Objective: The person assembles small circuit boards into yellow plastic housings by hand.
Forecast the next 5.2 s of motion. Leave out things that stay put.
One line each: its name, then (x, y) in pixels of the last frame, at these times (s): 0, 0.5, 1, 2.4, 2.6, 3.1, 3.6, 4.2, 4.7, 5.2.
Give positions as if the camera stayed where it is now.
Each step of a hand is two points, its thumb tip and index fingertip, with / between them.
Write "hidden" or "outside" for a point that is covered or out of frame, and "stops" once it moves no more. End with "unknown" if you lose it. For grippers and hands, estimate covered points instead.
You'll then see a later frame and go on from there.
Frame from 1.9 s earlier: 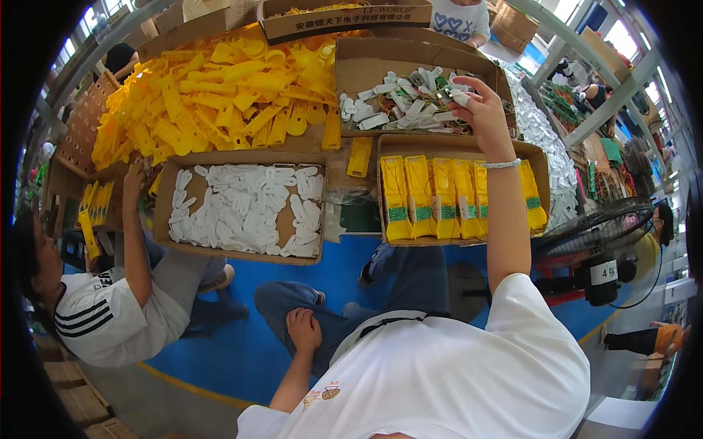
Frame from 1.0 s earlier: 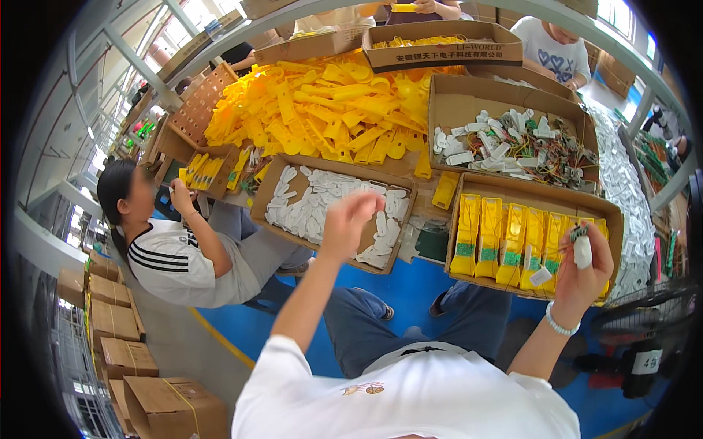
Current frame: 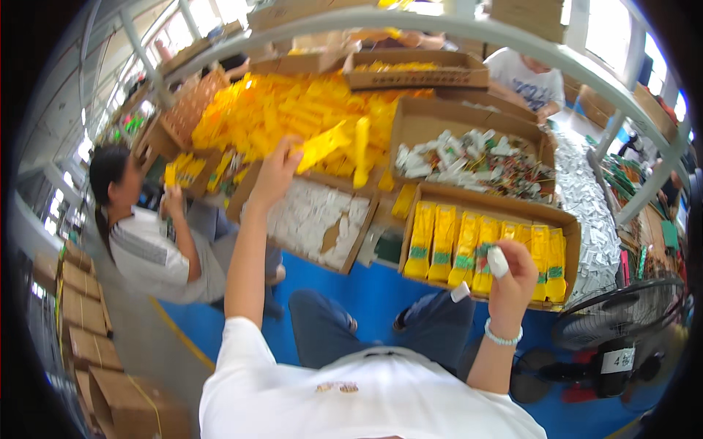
yellow plastic housing: (321, 146) (337, 205) (385, 205) (389, 205) (388, 206) (389, 207) (392, 210) (390, 211) (398, 215) (378, 232)
green circuit board with wired white part: (487, 252) (374, 253) (380, 241) (385, 244) (386, 245) (386, 251) (384, 255) (382, 263) (383, 259) (377, 265)
yellow plastic housing: (361, 151) (366, 172) stops
left hand: (300, 151)/(301, 145) (308, 157)/(316, 165) (365, 214)/(371, 184) (369, 238)/(376, 220) (371, 241)/(378, 224) (371, 247)/(375, 229) (368, 253)/(375, 235) (364, 257)/(372, 239) (369, 254)/(380, 238) (361, 232)/(374, 209)
right hand: (494, 254)/(496, 243) (394, 252)/(391, 244) (395, 241)/(393, 234) (400, 247)/(402, 233) (402, 248)/(400, 234) (402, 253)/(402, 240) (398, 258)/(400, 243) (399, 265)/(397, 241) (394, 265)/(394, 234) (388, 262)/(383, 242)

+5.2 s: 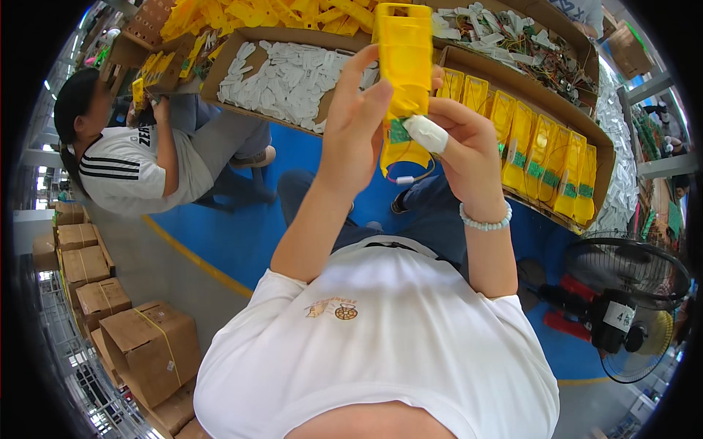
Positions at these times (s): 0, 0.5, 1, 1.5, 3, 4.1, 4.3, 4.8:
yellow plastic housing: (404, 86) (379, 51) (398, 110) (407, 139) (420, 129) (248, 163) (248, 149) (287, 123)
green circuit board with wired white part: (401, 131) (386, 89) (391, 149) (391, 182) (406, 172) (262, 178) (262, 160) hidden
white oval plastic cover: hidden hidden hidden hidden hidden hidden (306, 88) (310, 141)
left hand: (383, 82)/(399, 56) (358, 37)/(386, 21) (381, 94)/(409, 87) (373, 116)/(418, 112) (399, 153)/(394, 104) (231, 163)/(253, 143) (228, 144)/(251, 128) (263, 113)/(288, 94)
right hand: (417, 128)/(408, 101) (389, 165)/(383, 144) (464, 99)/(465, 81) (443, 95)/(439, 61) (424, 143)/(416, 110) (344, 87)/(336, 78) (316, 77)/(309, 62) (325, 138)/(316, 115)

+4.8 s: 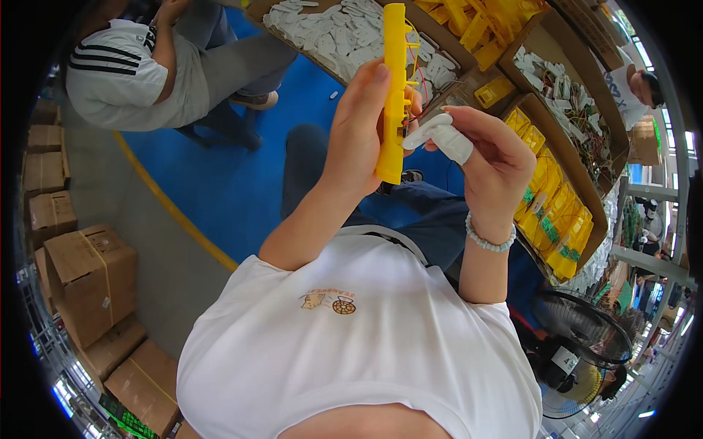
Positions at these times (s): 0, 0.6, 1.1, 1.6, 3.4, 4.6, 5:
yellow plastic housing: (392, 93) (466, 115) (463, 120) (459, 126) (446, 112) (481, 140) (459, 124)
green circuit board with wired white part: hidden hidden hidden hidden (446, 144) (476, 168) (457, 144)
white oval plastic cover: (425, 132) (480, 153) (475, 155) (478, 164) hidden hidden hidden
left hand: (378, 68)/(403, 62) (481, 103)/(473, 82) (481, 111)/(475, 88) (461, 106)/(475, 91) (441, 87)/(475, 106) (487, 121)/(503, 132) (465, 102)/(488, 111)
right hand: (446, 139)/(447, 110) (499, 159)/(502, 137) (492, 164)/(494, 141) (494, 167)/(494, 151) (465, 170)/(484, 148) (487, 186)/(495, 173) (472, 234)/(482, 217)

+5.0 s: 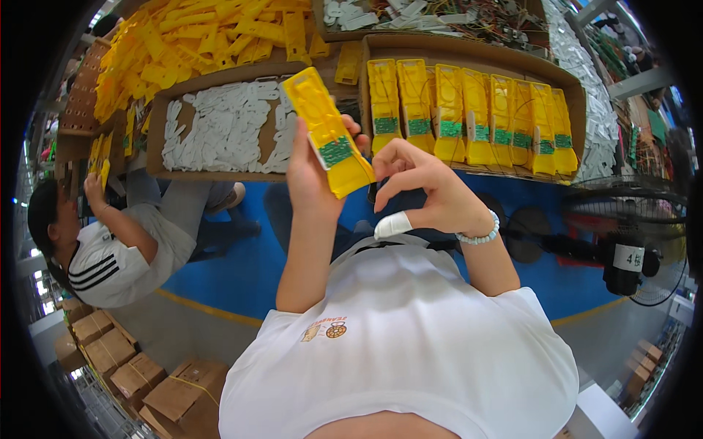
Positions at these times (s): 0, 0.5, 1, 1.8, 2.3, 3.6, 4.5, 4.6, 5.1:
yellow plastic housing: (326, 132) (404, 85) (499, 109) stops
green circuit board with wired white part: (335, 151) (424, 132) (503, 130) stops
yellow plastic housing: (294, 35) (294, 35) (294, 35) (294, 35) (300, 30) (257, 222) (245, 158) (226, 126) (198, 147)
green circuit board with wired white part: hidden hidden hidden hidden hidden outside outside outside (315, 127)
left hand: (296, 122)/(331, 100) (368, 129)/(363, 96) (334, 208)/(337, 191) (311, 243)/(310, 233) (307, 250)/(306, 240) (251, 224)/(250, 207) (291, 169)/(259, 142) (300, 144)/(256, 117) (301, 140)/(242, 109)
right hand: (385, 234)/(385, 211) (416, 160)/(443, 154) (505, 144)/(516, 144) (291, 44)/(291, 38) (294, 46)/(307, 32) outside outside outside (354, 120)/(340, 103)

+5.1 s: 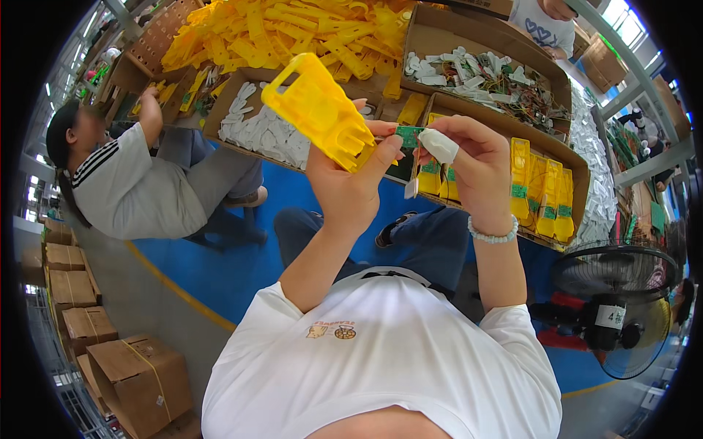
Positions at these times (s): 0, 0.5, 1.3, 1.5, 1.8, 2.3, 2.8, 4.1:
yellow plastic housing: (321, 112) (362, 108) (383, 110) (380, 110) (386, 115) (395, 118) (390, 111) (395, 128)
green circuit board with wired white part: (408, 137) (381, 150) (387, 145) (382, 147) (386, 154) (395, 156) (395, 150) (398, 167)
left hand: (397, 141)/(362, 104) (328, 106)/(357, 95) (368, 137)/(363, 101) (363, 139)/(360, 103) (365, 145)/(365, 110) (374, 146)/(376, 111) (372, 139)/(368, 100) (379, 168)/(373, 118)
right hand: (434, 142)/(427, 128) (403, 150)/(401, 141) (408, 144)/(401, 136) (406, 147)/(402, 134) (412, 152)/(411, 135) (420, 154)/(421, 138) (424, 154)/(419, 129) (423, 166)/(415, 157)

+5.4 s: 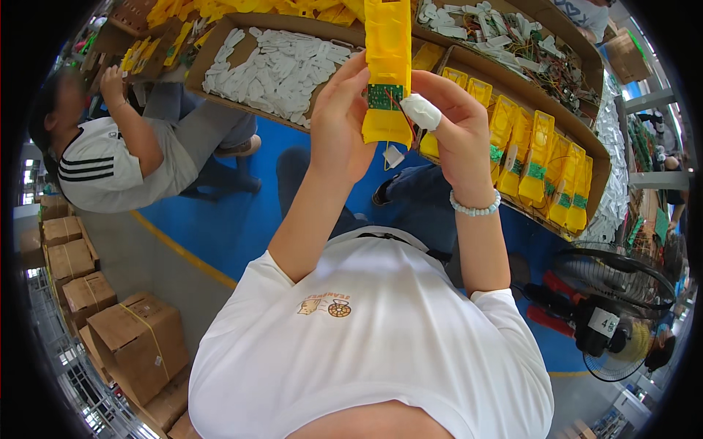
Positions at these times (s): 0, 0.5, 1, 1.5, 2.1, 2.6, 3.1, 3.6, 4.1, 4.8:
yellow plastic housing: (388, 68) (388, 53) (390, 84) (413, 131) (438, 155) (415, 129) (415, 123) (373, 100) (277, 136) (218, 184)
green circuit board with wired white part: (386, 97) (395, 84) (387, 125) (395, 173) (408, 208) (396, 168) (402, 164) (373, 137) (286, 159) (230, 198)
left hand: (356, 71)/(377, 49) (373, 62)/(382, 29) (380, 103)/(376, 61) (394, 140)/(411, 116) (379, 145)/(438, 166) (383, 125)/(410, 132) (387, 131)/(397, 120) (340, 100)/(370, 87) (255, 141)/(291, 131) (210, 195)/(218, 175)
right hand: (417, 103)/(411, 75) (403, 154)/(393, 138) (500, 106)/(503, 91) (465, 97)/(458, 76) (462, 105)/(458, 83) (436, 117)/(416, 98) (431, 110)/(423, 90) (395, 149)/(403, 131) (380, 63)/(378, 53) (341, 64)/(337, 57)

